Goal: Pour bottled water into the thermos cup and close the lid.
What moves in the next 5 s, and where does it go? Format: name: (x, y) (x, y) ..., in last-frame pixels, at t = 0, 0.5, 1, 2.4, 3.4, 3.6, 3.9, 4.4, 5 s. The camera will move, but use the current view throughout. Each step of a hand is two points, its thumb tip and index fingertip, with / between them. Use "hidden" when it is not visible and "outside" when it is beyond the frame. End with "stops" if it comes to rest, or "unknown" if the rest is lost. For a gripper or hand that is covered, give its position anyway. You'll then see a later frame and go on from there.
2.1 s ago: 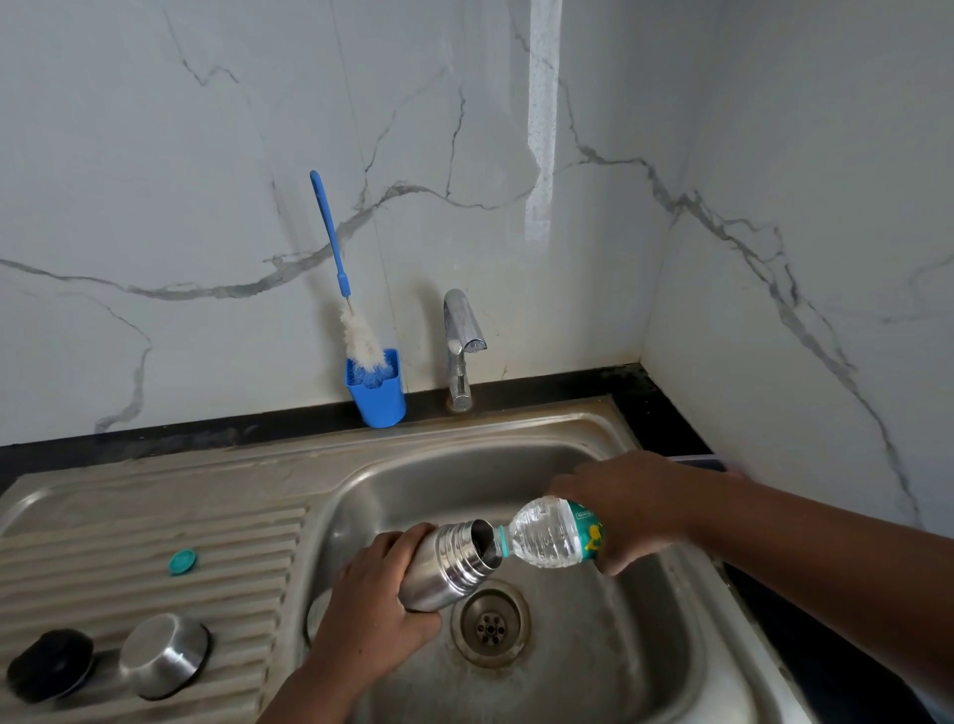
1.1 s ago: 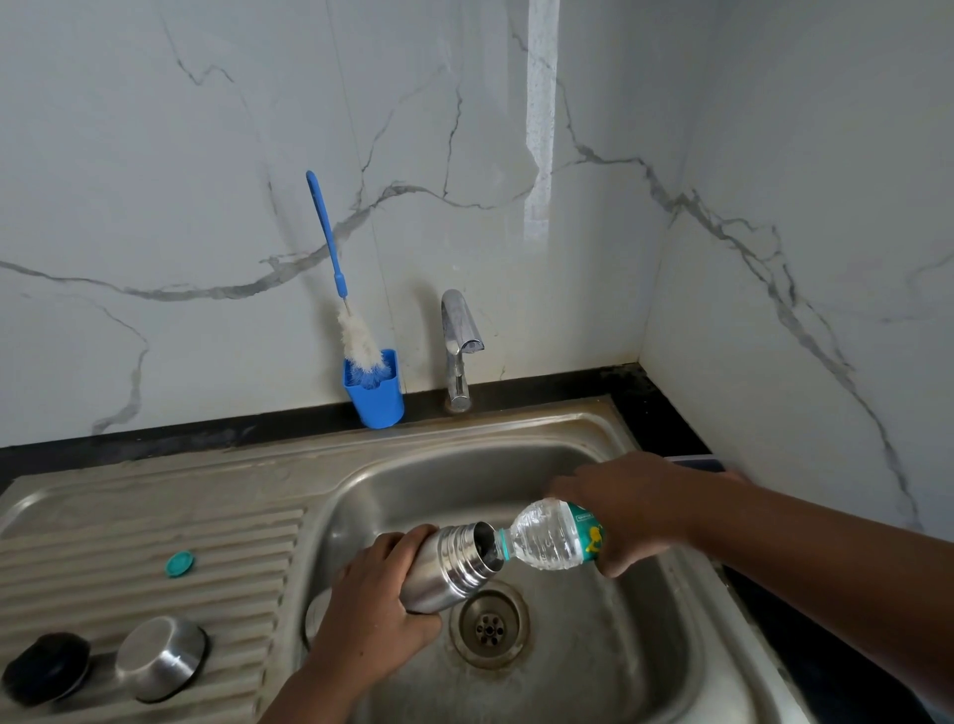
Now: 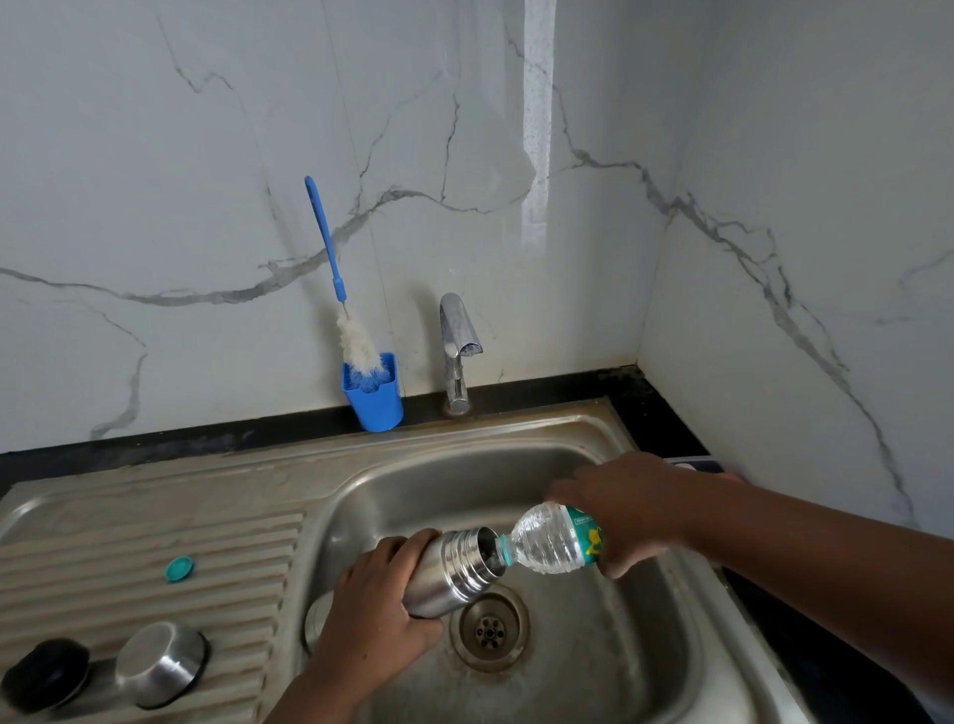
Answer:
clear plastic water bottle with green label: (593, 531) (593, 533) (590, 531) (584, 499) (579, 494) (578, 493) (579, 493) (588, 495) (600, 530)
left hand: (435, 630)/(436, 535) (436, 632)/(436, 536) (435, 638)/(436, 541) (440, 647)/(447, 553) (446, 655)/(452, 556) (446, 655)/(451, 558) (445, 655)/(451, 557) (446, 654)/(453, 554) (447, 651)/(451, 546)
right hand: (597, 565)/(540, 489) (599, 566)/(540, 490) (599, 562)/(539, 488) (547, 526)/(545, 496) (538, 528)/(534, 490) (539, 528)/(531, 487) (539, 528)/(533, 486) (539, 525)/(538, 491) (616, 556)/(545, 486)

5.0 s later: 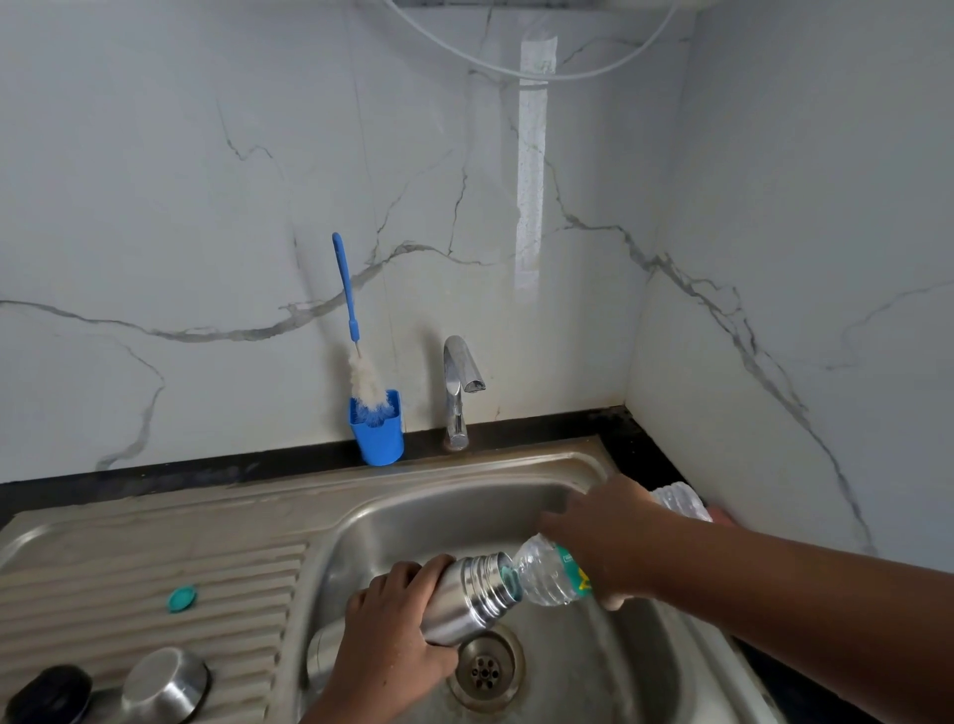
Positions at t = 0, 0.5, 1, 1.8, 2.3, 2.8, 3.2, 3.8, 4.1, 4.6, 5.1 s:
stainless steel thermos flask: (429, 612) (426, 606) (402, 604) (10, 653) outside outside outside outside outside stops
clear plastic water bottle with green label: (593, 554) (595, 560) (539, 564) (96, 571) outside (45, 560) (36, 565) (45, 560) outside (14, 522) (48, 533)
small teal bottle cap: (182, 599) (182, 599) (182, 599) (182, 599) (182, 599) (182, 599) (182, 599) (182, 599) (182, 599) (182, 599) (170, 554)
left hand: (450, 674)/(453, 572) (452, 647)/(443, 542) (441, 633)/(412, 533) (26, 650)/outside outside outside outside outside (15, 584)/outside (73, 545)/(24, 500) (109, 559)/(57, 518)
right hand: (608, 578)/(542, 513) (581, 593)/(547, 506) (512, 609)/(506, 513) (44, 655)/(62, 530) outside outside/(39, 518) outside/(30, 524) outside/(39, 518) outside (162, 589)/(162, 571) (154, 570)/(154, 536)

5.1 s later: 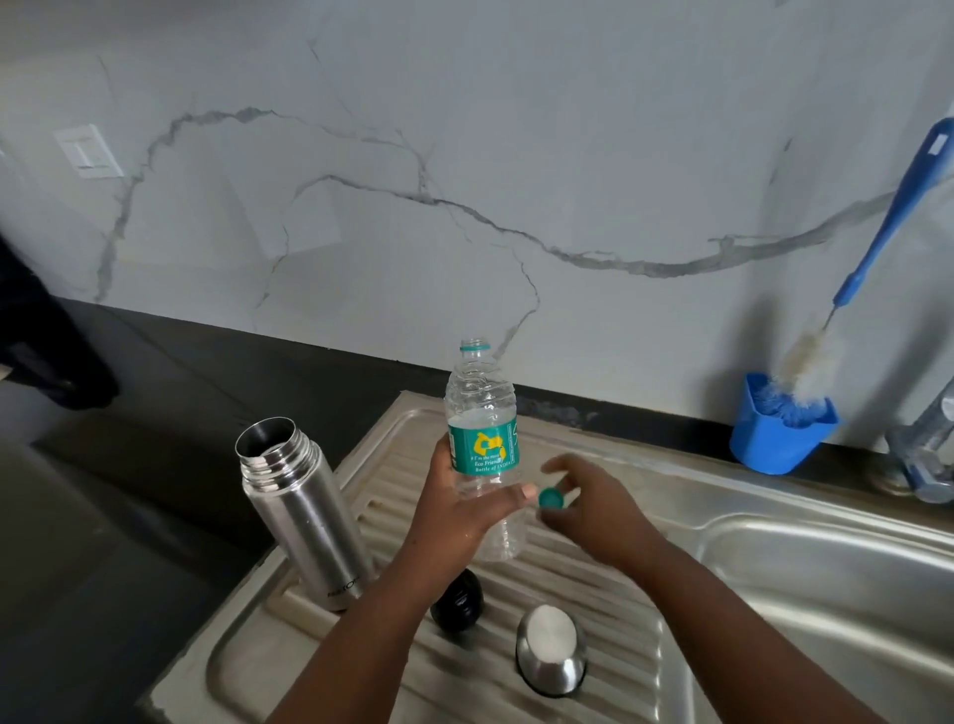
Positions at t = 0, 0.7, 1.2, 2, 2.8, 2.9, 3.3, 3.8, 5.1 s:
clear plastic water bottle with green label: (484, 448) (672, 542) outside outside outside (936, 591) (778, 525) (678, 390) (674, 377)
small teal bottle cap: (552, 499) (923, 505) outside hidden outside outside (941, 446) (701, 322) (688, 312)
left hand: (530, 497)/(491, 435) (716, 697)/(711, 504) outside outside outside outside (919, 647)/(816, 525) (636, 518)/(591, 420) (591, 566)/(518, 454)
right hand: (540, 511)/(539, 473) (917, 535)/(864, 441) outside unknown

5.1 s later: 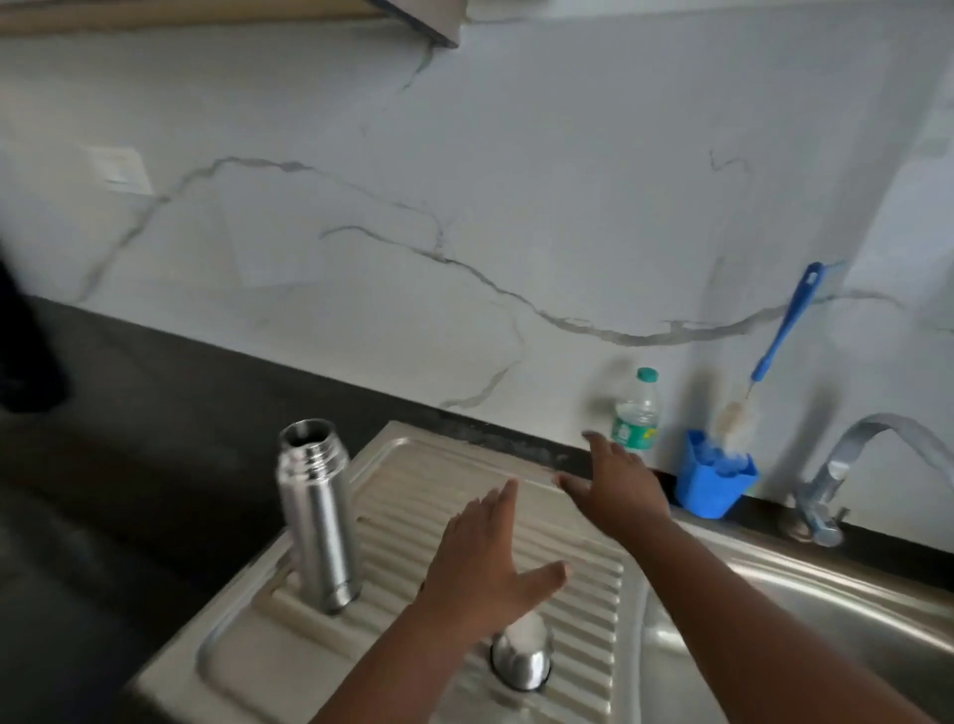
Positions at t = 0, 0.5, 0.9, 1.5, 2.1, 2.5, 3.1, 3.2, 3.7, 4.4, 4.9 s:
stainless steel thermos flask: (320, 519) (320, 519) (326, 519) (345, 520) stops
black thermos stopper: (443, 602) (443, 602) (424, 581) (284, 408) (297, 431) (299, 434) (299, 426) (299, 426) (301, 435) stops
left hand: (567, 562)/(511, 471) (371, 594)/(281, 539) (345, 534)/(304, 467) (353, 530)/(329, 486) stops
right hand: (557, 472)/(586, 430) (463, 619)/(448, 556) (403, 608)/(404, 546) (257, 431)/(268, 383) (264, 459)/(291, 411) (267, 462)/(283, 394) (255, 440)/(312, 421) (250, 437)/(325, 417) (301, 455)/(277, 416) (253, 433)/(314, 413) (258, 451)/(309, 396)

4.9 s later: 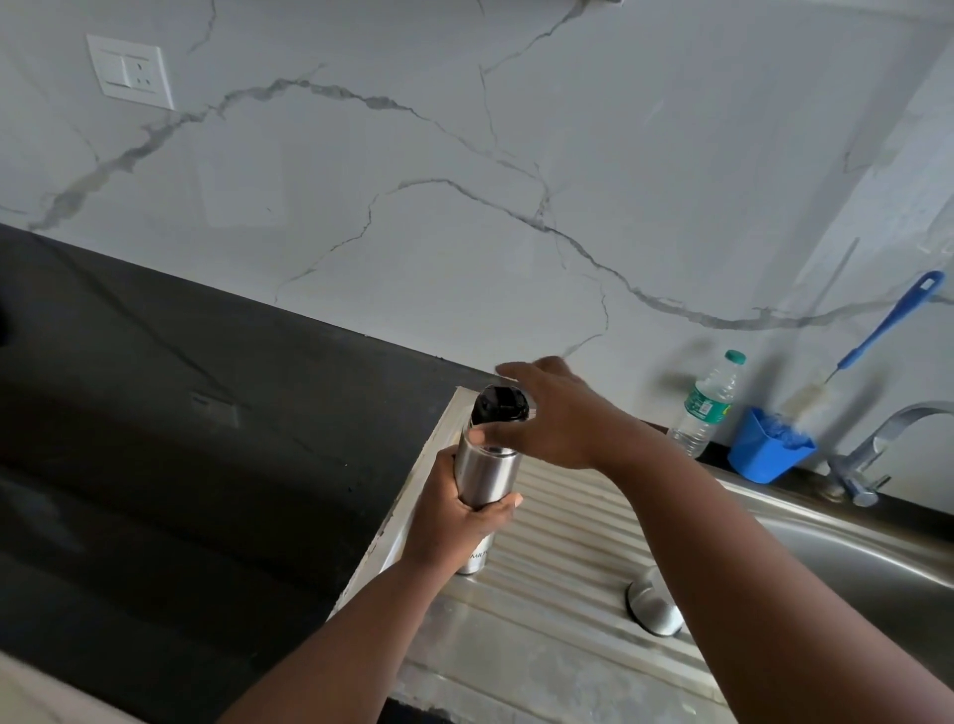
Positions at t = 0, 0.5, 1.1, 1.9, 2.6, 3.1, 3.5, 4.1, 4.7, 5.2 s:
stainless steel thermos flask: (483, 490) (480, 492) (478, 491) (482, 489) (484, 488) (626, 486) (690, 491) (697, 503) (680, 524) (670, 535)
black thermos stopper: (501, 409) (494, 407) (489, 407) (499, 406) (494, 411) (657, 419) hidden hidden hidden hidden
steel thermos cup lid: (654, 602) (654, 602) (654, 602) (654, 602) (650, 590) (780, 367) (802, 412) (812, 435) (802, 438) (799, 445)
left hand: (518, 501)/(480, 458) (519, 499)/(476, 457) (517, 498)/(471, 458) (518, 499)/(473, 460) (523, 497)/(485, 467) (672, 510)/(622, 456) (741, 521)/(702, 453) (751, 533)/(715, 461) (738, 563)/(704, 486) (733, 580)/(703, 498)
right hand: (475, 427)/(491, 370) (454, 420)/(511, 385) (468, 400)/(522, 398) (464, 416)/(491, 400) (642, 622)/(631, 553) (748, 410)/(728, 323) (771, 449)/(736, 366) (741, 360)/(794, 439) (797, 487)/(740, 409) (819, 507)/(730, 424)

